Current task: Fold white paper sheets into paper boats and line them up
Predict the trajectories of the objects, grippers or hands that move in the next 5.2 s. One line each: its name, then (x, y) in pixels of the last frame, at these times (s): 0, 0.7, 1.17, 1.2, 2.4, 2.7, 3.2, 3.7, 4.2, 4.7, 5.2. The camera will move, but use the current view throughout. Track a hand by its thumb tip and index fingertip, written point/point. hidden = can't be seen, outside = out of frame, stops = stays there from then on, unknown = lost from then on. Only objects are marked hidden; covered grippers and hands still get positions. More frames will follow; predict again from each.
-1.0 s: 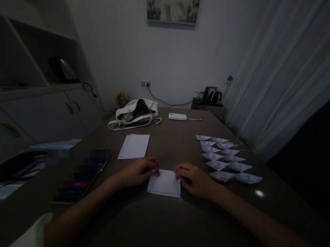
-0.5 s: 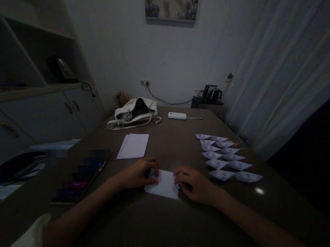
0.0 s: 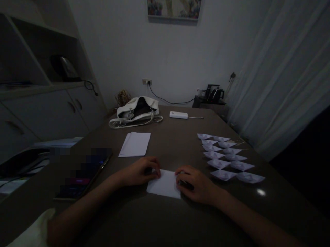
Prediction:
folded white paper sheet: (164, 184) (167, 185) (167, 185) (167, 186) (167, 186) (171, 187) (169, 186) (165, 187) (167, 186) (169, 171) (172, 168)
left hand: (158, 177)/(161, 178) (159, 203)/(169, 178) (159, 203)/(168, 179) (160, 203)/(169, 179) (163, 180)/(166, 183) (166, 186)/(173, 184) (160, 186)/(155, 182) (159, 184)/(166, 171) (160, 186)/(160, 176) (164, 165)/(159, 164) (163, 162)/(164, 166)
right hand: (179, 187)/(177, 185) (179, 202)/(179, 185) (180, 202)/(177, 186) (180, 202)/(177, 186) (179, 188)/(180, 178) (178, 189)/(180, 183) (181, 188)/(181, 181) (173, 192)/(163, 175) (180, 190)/(178, 174) (179, 170)/(182, 179) (183, 163)/(184, 169)

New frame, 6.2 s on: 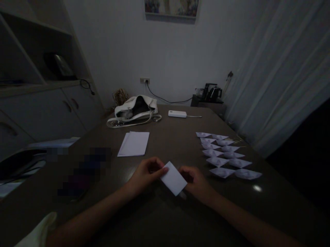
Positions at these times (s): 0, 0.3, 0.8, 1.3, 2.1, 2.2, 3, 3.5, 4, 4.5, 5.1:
folded white paper sheet: (174, 178) (176, 184) (178, 184) (178, 185) (179, 187) (178, 189) (179, 185) (178, 185) (178, 178) (179, 199) (179, 197)
left hand: (170, 169)/(164, 171) (172, 176)/(167, 177) (172, 173)/(166, 178) (172, 175)/(169, 172) (173, 179)/(166, 181) (173, 178)/(164, 182) (173, 171)/(167, 183) (174, 175)/(172, 200) (177, 181)/(169, 201) (177, 202)/(164, 217) (178, 194)/(165, 213)
right hand: (173, 183)/(177, 182) (175, 173)/(174, 176) (174, 174)/(176, 175) (176, 171)/(176, 176) (177, 172)/(179, 180) (176, 173)/(178, 180) (180, 169)/(184, 177) (179, 168)/(184, 177) (183, 165)/(186, 174) (172, 184)/(176, 189) (175, 175)/(177, 186)

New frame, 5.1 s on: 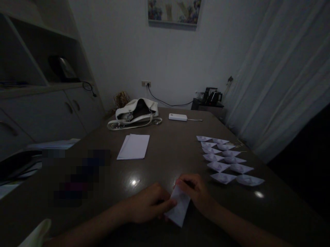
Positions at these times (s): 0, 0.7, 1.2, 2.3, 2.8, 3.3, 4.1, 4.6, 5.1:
folded white paper sheet: (178, 204) (175, 180) (172, 183) (169, 184) (169, 189) (171, 191) (171, 192) (170, 192) (167, 193)
left hand: (178, 201)/(164, 221) (170, 178)/(161, 196) (169, 183)/(171, 170) (165, 173)/(167, 172) (160, 181)/(161, 179) (165, 189)/(168, 190) (167, 195)/(170, 196) (162, 188)/(169, 194) (163, 187)/(168, 193)
right hand: (175, 181)/(177, 192) (183, 168)/(182, 179) (176, 179)/(174, 182) (179, 175)/(181, 167) (181, 185)/(170, 178) (178, 185)/(170, 179) (177, 185)/(169, 179) (174, 186)/(169, 180) (171, 186)/(169, 181)

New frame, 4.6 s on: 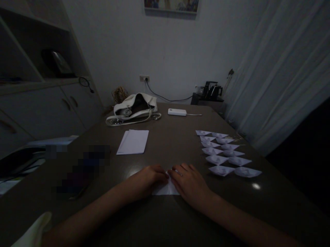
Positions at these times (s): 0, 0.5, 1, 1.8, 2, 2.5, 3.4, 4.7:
left hand: (162, 181)/(169, 186) (163, 180)/(168, 185) (151, 186)/(165, 176) (168, 187)/(170, 179) (168, 187)/(177, 181) (168, 189)/(176, 182) (169, 193)/(169, 182) (168, 191)/(172, 178)
right hand: (173, 178)/(168, 173) (170, 178)/(169, 174) (169, 179)/(169, 175) (176, 173)/(182, 169) (177, 174)/(181, 168) (174, 173)/(175, 167) (177, 188)/(174, 187) (174, 178)/(172, 180)

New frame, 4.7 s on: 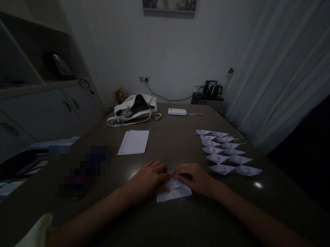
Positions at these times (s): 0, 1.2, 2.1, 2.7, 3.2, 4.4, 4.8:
left hand: (169, 190)/(173, 177) (169, 187)/(174, 178) (165, 203)/(167, 190) (165, 195)/(163, 196) (164, 187)/(163, 192) (163, 186)/(167, 192) (165, 189)/(166, 192)
right hand: (175, 177)/(173, 180) (184, 197)/(178, 184) (181, 195)/(176, 193) (175, 194)/(176, 192) (176, 189)/(176, 188) (183, 192)/(178, 193) (191, 193)/(188, 198)

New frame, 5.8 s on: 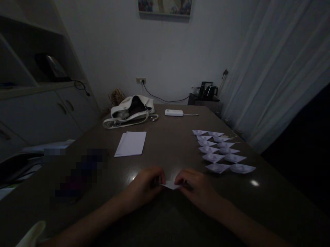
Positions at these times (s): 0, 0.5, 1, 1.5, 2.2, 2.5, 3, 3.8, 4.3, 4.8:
folded white paper sheet: (171, 185) (171, 186) (169, 181) (170, 181) (169, 181) (170, 182) (169, 182) (175, 180) (173, 179) (174, 177)
left hand: (160, 186)/(163, 186) (165, 186)/(163, 192) (161, 183)/(161, 184) (164, 187)/(168, 187) (160, 194)/(159, 197) (156, 195)/(154, 203) (142, 196)/(155, 194) (167, 185)/(167, 181) (174, 181)/(180, 184) (175, 180)/(183, 179)
right hand: (180, 187)/(176, 185) (178, 186)/(178, 190) (176, 181)/(173, 180) (177, 181)/(173, 180) (182, 188)/(181, 191) (188, 190)/(186, 195) (189, 192)/(186, 197) (191, 178)/(186, 178) (173, 177)/(171, 180) (174, 176)/(172, 178)

